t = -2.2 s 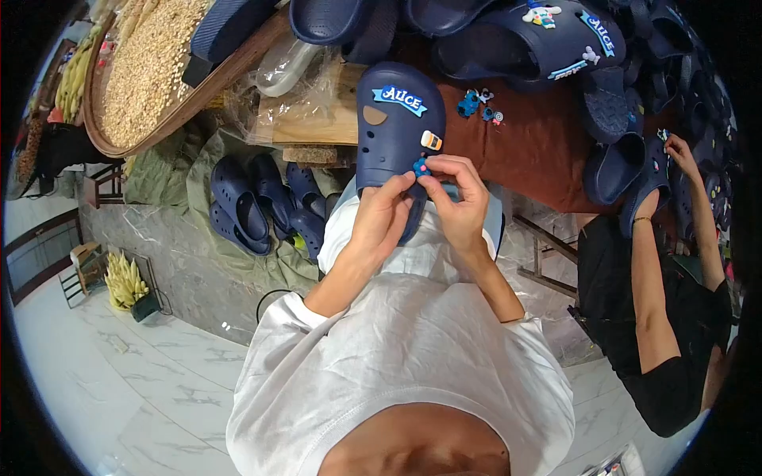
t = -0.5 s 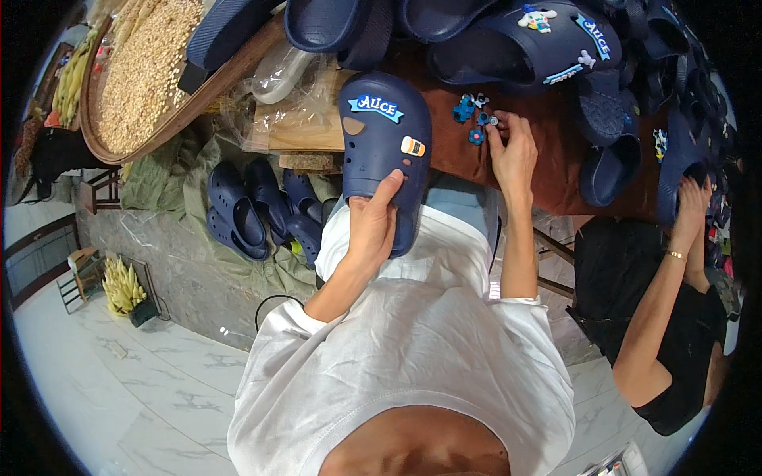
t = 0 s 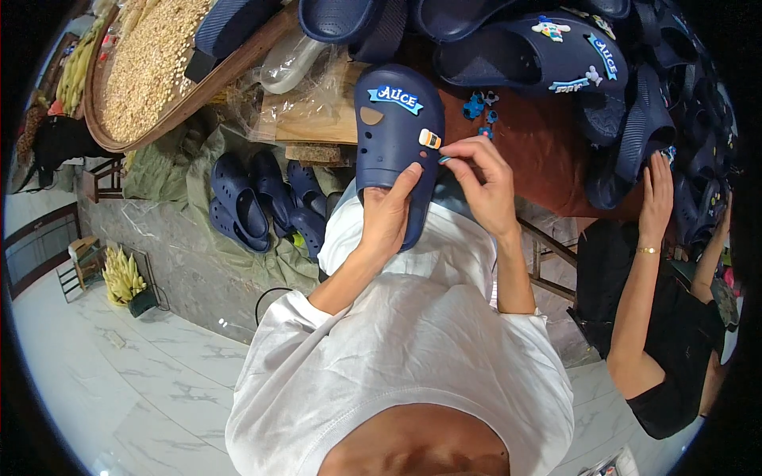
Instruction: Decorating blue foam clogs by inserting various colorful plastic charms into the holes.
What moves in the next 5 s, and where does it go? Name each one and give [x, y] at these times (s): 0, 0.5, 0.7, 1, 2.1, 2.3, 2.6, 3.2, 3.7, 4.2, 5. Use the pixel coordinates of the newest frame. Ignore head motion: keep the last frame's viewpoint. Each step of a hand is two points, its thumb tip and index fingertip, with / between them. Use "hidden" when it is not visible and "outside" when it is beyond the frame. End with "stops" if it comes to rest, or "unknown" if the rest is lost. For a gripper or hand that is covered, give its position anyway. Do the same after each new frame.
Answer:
navy clog with Alice banner and tan patch: [399, 140] [402, 140] [401, 141] [396, 139] [397, 137] [398, 138] [396, 147] [389, 159] [389, 163] [400, 156] [408, 150]
round lollipop charm with pink bow: [444, 159] [428, 158] [428, 160] [426, 161] [420, 163] [421, 164] [425, 171] hidden hidden [427, 183] [436, 175]
pale blue bunny charm: [489, 98] [489, 98] [489, 98] [489, 98] hidden hidden [468, 134] [408, 158] [410, 158] [382, 144] [389, 140]
left hand: [417, 166]/[404, 145] [430, 166]/[407, 140] [429, 164]/[411, 142] [421, 163]/[405, 144] [352, 151]/[381, 129] [358, 149]/[384, 131] [370, 155]/[384, 137] [402, 181]/[402, 161] [409, 187]/[408, 160] [392, 176]/[394, 154] [401, 188]/[404, 154]
right hand: [452, 161]/[448, 150] [437, 163]/[436, 154] [438, 166]/[433, 156] [447, 173]/[431, 159] [500, 107]/[495, 92] [504, 109]/[502, 98] [475, 138]/[465, 127] [417, 163]/[423, 156] [416, 159]/[428, 162] [453, 148]/[456, 142] [471, 116]/[476, 102]

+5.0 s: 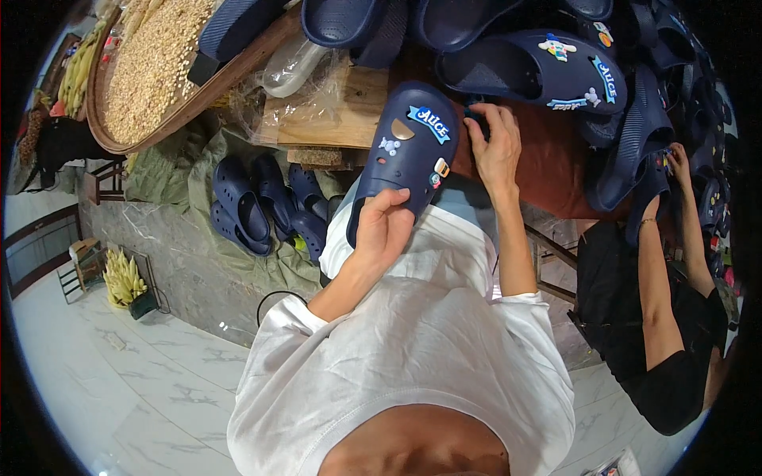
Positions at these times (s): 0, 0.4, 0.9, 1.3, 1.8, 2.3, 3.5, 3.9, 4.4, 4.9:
blue flower charm: [484, 136] [484, 136] [484, 136] [484, 136] [484, 136] [485, 136] [482, 134] [483, 141] [415, 171] [395, 170]
round lollipop charm with pink bow: [436, 180] [433, 170] [431, 166] [426, 172] [419, 174] [422, 177] [424, 170] [425, 168] hidden hidden
pale blue bunny charm: [389, 145] [381, 140] [377, 141] [376, 146] [368, 147] [374, 149] [380, 133] [375, 134] [420, 149] [408, 155]
blue flower charm: [473, 114] [460, 158] [427, 179] [423, 185] [414, 183] [414, 186] [415, 181] [417, 182] hidden hidden
left hand: [402, 192]/[405, 158] [405, 176]/[408, 158] [406, 177]/[410, 166] [428, 196]/[410, 161] [417, 186]/[398, 160] [417, 185]/[398, 163] [419, 181]/[394, 151] [353, 156]/[384, 136] [394, 177]/[413, 163] [397, 170]/[401, 161]
right hand: [471, 120]/[475, 107] [460, 169]/[467, 154] [431, 194]/[432, 182] [425, 192]/[430, 176] [423, 198]/[423, 180] [481, 143]/[487, 131] [479, 138]/[490, 131] [483, 145]/[487, 138] [423, 171]/[425, 158] [413, 175]/[408, 161]

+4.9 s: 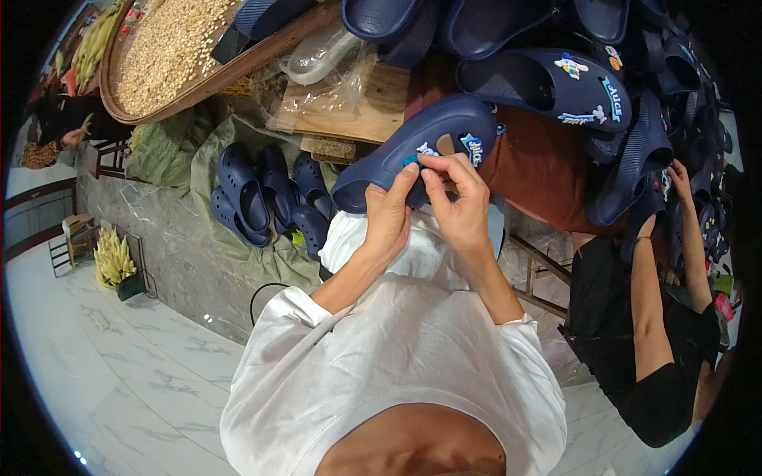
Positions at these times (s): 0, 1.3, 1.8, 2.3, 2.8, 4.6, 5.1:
navy clog with Alice banner and tan patch: [419, 152] [429, 159] [442, 137] [527, 39] hidden hidden hidden
navy clog with open holes: [243, 188] [243, 188] [243, 188] [243, 188] [243, 188] [241, 185] [202, 165]
blue flower charm: [412, 162] [398, 158] [395, 134] [447, 31] hidden hidden hidden
round lollipop charm with pink bow: hidden [441, 188] [450, 168] [533, 86] hidden hidden hidden
pale blue bunny charm: [425, 150] [408, 144] [403, 118] [451, 15] hidden hidden hidden
blue flower charm: hidden [429, 196] [439, 177] [518, 101] hidden hidden hidden
left hand: [411, 165]/[415, 157] [384, 153]/[406, 142] [382, 142]/[409, 126] [406, 90]/[462, 68] [422, 151]/[428, 134] [235, 187]/[239, 183] [194, 212]/[199, 206]
right hand: [427, 171]/[423, 157] [462, 189]/[460, 182] [432, 202]/[461, 172] [453, 168]/[481, 131] outside [429, 165]/[423, 157] [429, 164]/[424, 155]

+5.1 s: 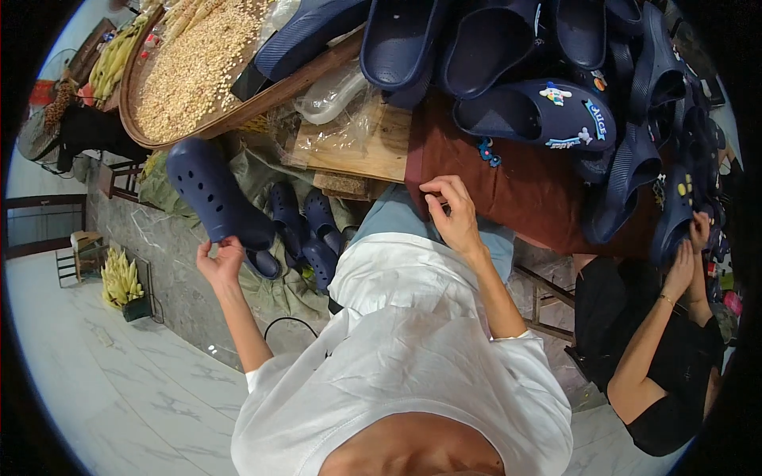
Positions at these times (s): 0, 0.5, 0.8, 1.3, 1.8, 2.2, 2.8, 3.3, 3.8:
navy clog with open holes: [217, 196] [416, 203] [429, 187] [423, 186] [418, 167] [418, 166] [414, 165] stops
navy clog with Alice banner and rabbit charms: [539, 113] [539, 113] [539, 113] [539, 113] [540, 112] [559, 114] outside outside outside
left hand: [207, 241]/[213, 236] [372, 219]/[382, 215] [423, 227]/[427, 217] [425, 213]/[430, 216] [412, 193]/[415, 176] [410, 182]/[414, 169] [414, 174]/[417, 160] [416, 177]/[419, 164] [401, 157]/[410, 145]
right hand: [430, 198]/[424, 189] [463, 190]/[464, 174] [471, 184]/[474, 171] [489, 164]/[501, 150] [487, 133]/[512, 127] [513, 141]/[539, 142] [609, 26]/[608, 26] outside [568, 5]/outside

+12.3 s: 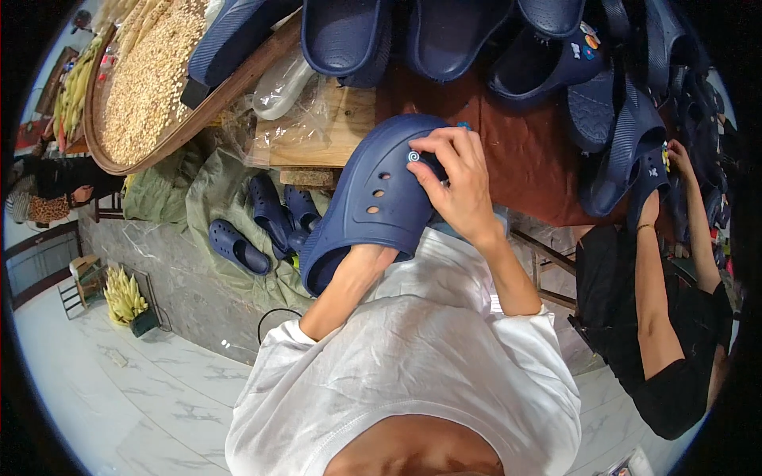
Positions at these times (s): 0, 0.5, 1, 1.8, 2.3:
round lollipop charm with pink bow: [413, 156] hidden hidden [399, 110] [406, 111]
blue flower charm: [463, 126] [465, 127] [439, 161] [431, 174] [418, 179]
right hand: [415, 164]/[419, 146] [471, 131]/[471, 116] [437, 169]/[439, 146] [429, 185]/[429, 161] [424, 194]/[423, 165]

